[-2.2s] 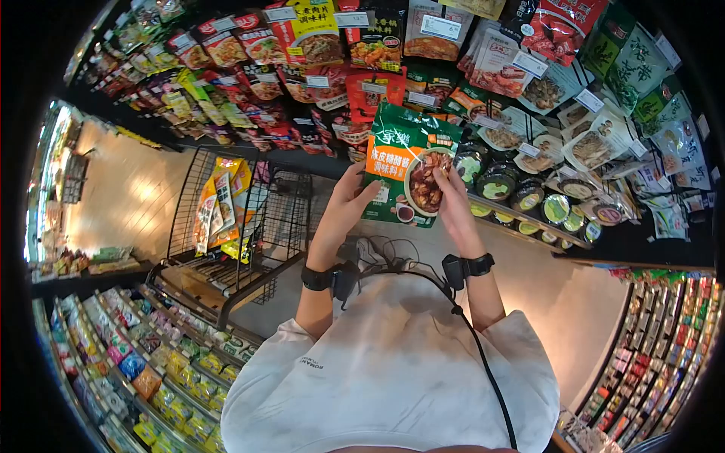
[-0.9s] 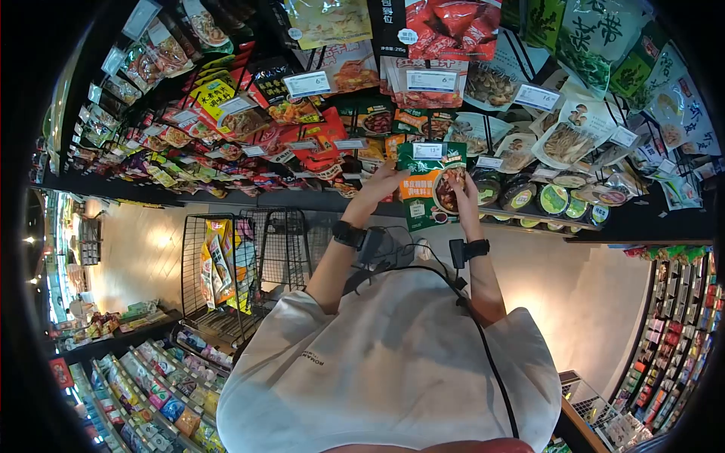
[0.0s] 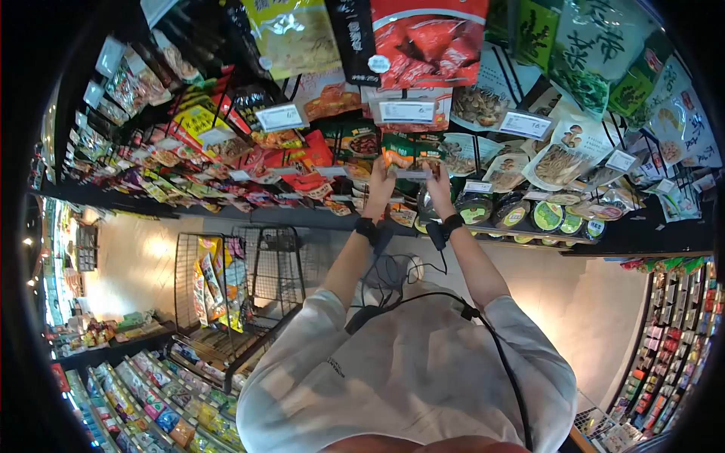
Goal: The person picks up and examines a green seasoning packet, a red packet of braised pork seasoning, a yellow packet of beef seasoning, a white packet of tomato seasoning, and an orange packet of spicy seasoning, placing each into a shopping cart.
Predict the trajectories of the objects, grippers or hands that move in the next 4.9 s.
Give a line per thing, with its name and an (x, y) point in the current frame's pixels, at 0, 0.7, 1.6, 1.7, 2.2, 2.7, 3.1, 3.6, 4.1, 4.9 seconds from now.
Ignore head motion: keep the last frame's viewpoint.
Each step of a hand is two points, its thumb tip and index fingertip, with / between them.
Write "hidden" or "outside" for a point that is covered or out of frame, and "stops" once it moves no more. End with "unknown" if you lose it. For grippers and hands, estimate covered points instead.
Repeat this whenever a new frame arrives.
left hand: (395, 172)/(387, 152) (399, 148)/(382, 136) (409, 185)/(393, 178) (407, 210)/(402, 209) (302, 250)/(310, 239) (199, 387)/(195, 378) outside outside (185, 447)/(176, 443) (195, 433)/(195, 431)
right hand: (426, 164)/(430, 159) (433, 150)/(439, 149) (425, 175)/(442, 162) (419, 193)/(430, 184) (393, 240)/(388, 235) (337, 247)/(331, 245) (267, 309)/(267, 312) (214, 357)/(218, 357) (199, 344)/(203, 342) (228, 327)/(228, 322)

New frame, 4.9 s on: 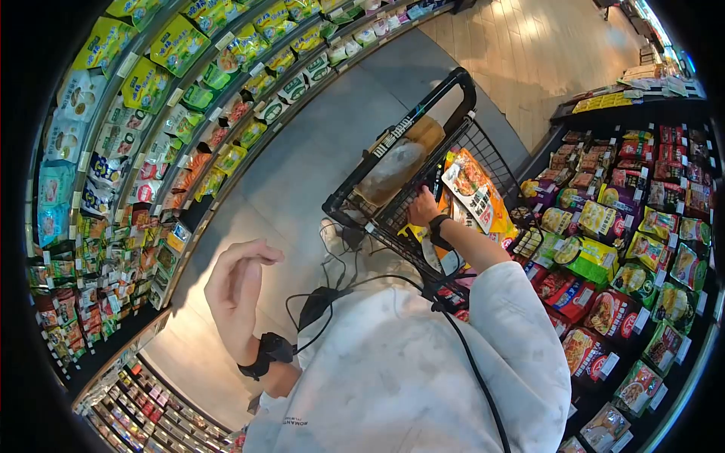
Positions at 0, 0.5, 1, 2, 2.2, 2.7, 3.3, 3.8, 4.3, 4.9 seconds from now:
red braised pork seasoning packet: hidden (422, 200) (428, 209) (425, 188) (429, 187) (432, 191) (437, 185) (464, 307) (398, 306) (320, 412)
left hand: (255, 263)/(260, 244) (237, 274)/(242, 254) (201, 282)/(205, 262) (294, 227)/(312, 210) (318, 226)/(334, 207) (285, 134)/(307, 126) (267, 80)/(283, 82) (409, 247)/(420, 250) (409, 265)/(414, 281) (312, 397)/(330, 398)
right hand: (412, 213)/(417, 212) (420, 221)/(421, 213) (452, 232)/(456, 230) (424, 204)/(427, 206) (422, 199)/(424, 203) (429, 198)/(428, 202) (431, 201)/(435, 186) (460, 311)/(474, 304) (326, 323)/(337, 306) (291, 385)/(328, 414)

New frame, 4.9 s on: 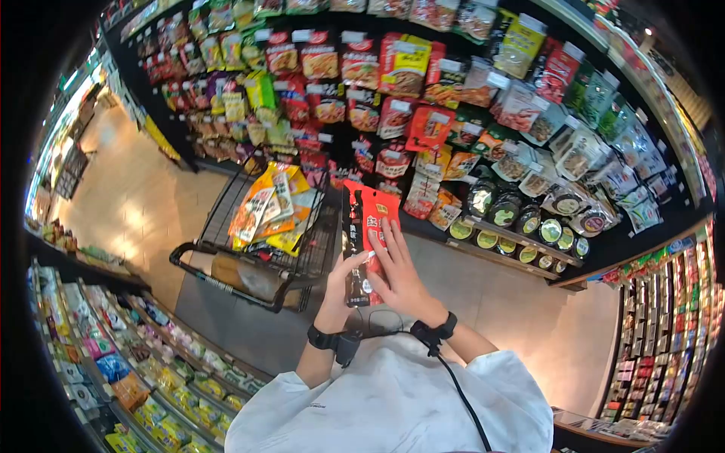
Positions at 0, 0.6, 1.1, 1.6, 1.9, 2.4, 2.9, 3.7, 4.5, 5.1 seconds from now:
red braised pork seasoning packet: (370, 242) (527, 222) (538, 152) (569, 130) (568, 112) (566, 82) (563, 75) (558, 73) stops
left hand: (360, 255)/(364, 240) (529, 244)/(523, 221) (533, 132)/(533, 132) (562, 81)/(555, 62) (575, 64)/(567, 43) (579, 59)/(574, 39) (569, 75)/(566, 58) (563, 80)/(563, 62) (340, 207)/(331, 204) (253, 294)/(250, 295)
right hand: (369, 277)/(373, 235) (537, 246)/(553, 219) (553, 179)/(551, 168) (575, 142)/(577, 141) (578, 122)/(577, 121) (576, 91)/(573, 88) (569, 85)/(565, 84) (571, 108)/(576, 101) (399, 168)/(394, 166) (273, 258)/(271, 256)

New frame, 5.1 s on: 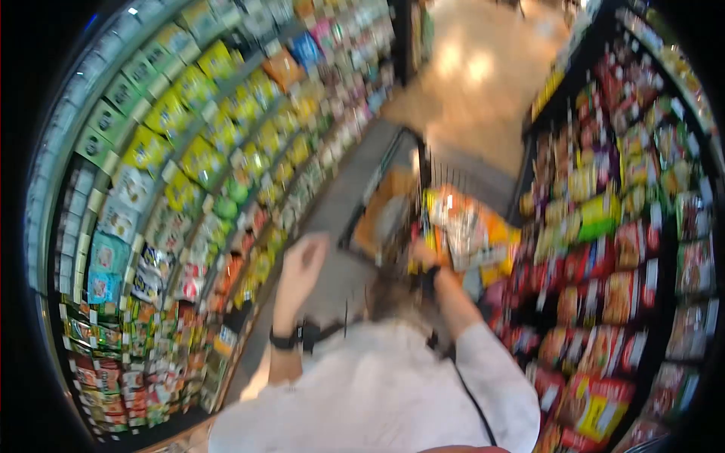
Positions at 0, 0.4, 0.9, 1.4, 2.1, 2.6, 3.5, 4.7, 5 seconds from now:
yellow beef seasoning packet: (424, 243) (443, 243) (447, 238) (366, 372) outside outside outside hidden hidden
left hand: (322, 247)/(326, 242) (369, 216)/(371, 211) (410, 236)/(416, 231) (379, 357)/(402, 351) outside outside unknown
right hand: (408, 242)/(411, 239) (421, 261)/(425, 259) (449, 252)/(455, 258) (401, 364)/(422, 368) outside outside outside outside outside

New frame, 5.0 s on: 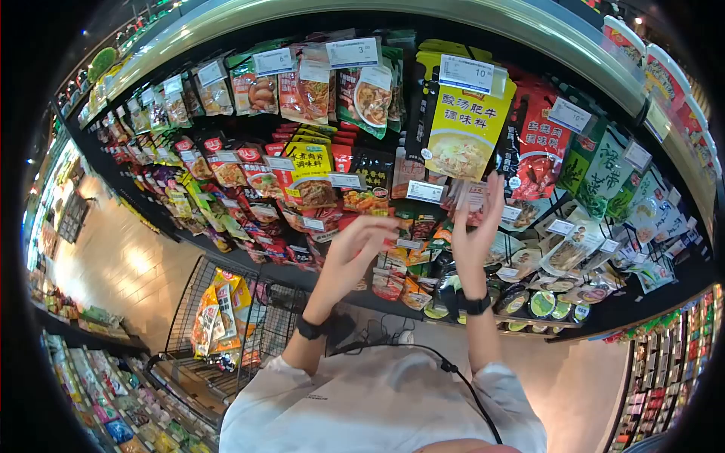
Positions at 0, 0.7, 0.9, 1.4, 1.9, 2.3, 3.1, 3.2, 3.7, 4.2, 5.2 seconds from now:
left hand: (382, 237)/(391, 222) (362, 344)/(364, 337) (344, 387)/(346, 374) outside outside outside (156, 420)/(157, 422) (155, 419)/(157, 421) (157, 419)/(160, 422) (159, 422)/(161, 423) (164, 444)/(166, 445)
right hand: (469, 203)/(498, 178) (481, 336)/(481, 327) (459, 350)/(457, 341) (298, 391)/(291, 389) (228, 395)/(225, 393) (221, 346)/(221, 346) (236, 320)/(237, 320) (236, 317)/(237, 318) (249, 316)/(251, 315) (238, 338)/(242, 342) (228, 350)/(230, 354)

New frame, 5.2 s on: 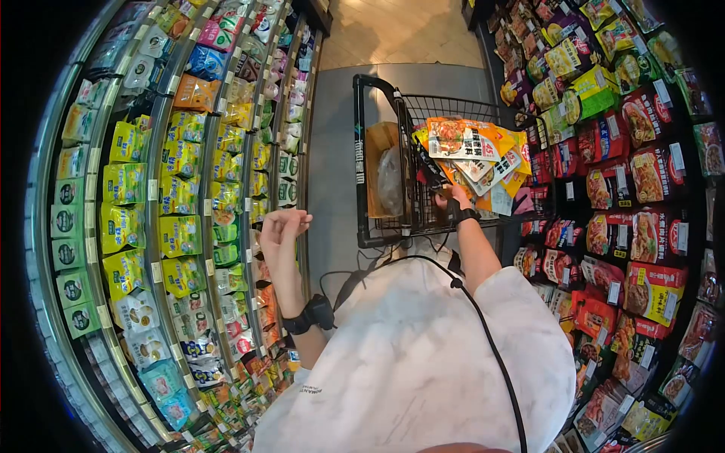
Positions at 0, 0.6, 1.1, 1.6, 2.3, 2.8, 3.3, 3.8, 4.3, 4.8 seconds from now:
yellow beef seasoning packet: (433, 176) (453, 199) (507, 310) (569, 421) (600, 451) outside (636, 445) (635, 447) (636, 445) (644, 442)
left hand: (295, 214)/(295, 219) (356, 234)/(358, 235) (477, 300)/(479, 266) (558, 426)/(579, 408) (627, 447)/(643, 435) unknown
right hand: (447, 184)/(442, 185) (465, 214)/(467, 205) (478, 357)/(488, 339) (539, 422)/(552, 410) (583, 452)/(586, 451) outside/(610, 451) (623, 444)/(629, 439) (622, 447)/(627, 442) (622, 448)/(628, 442) (623, 440)/(625, 448)

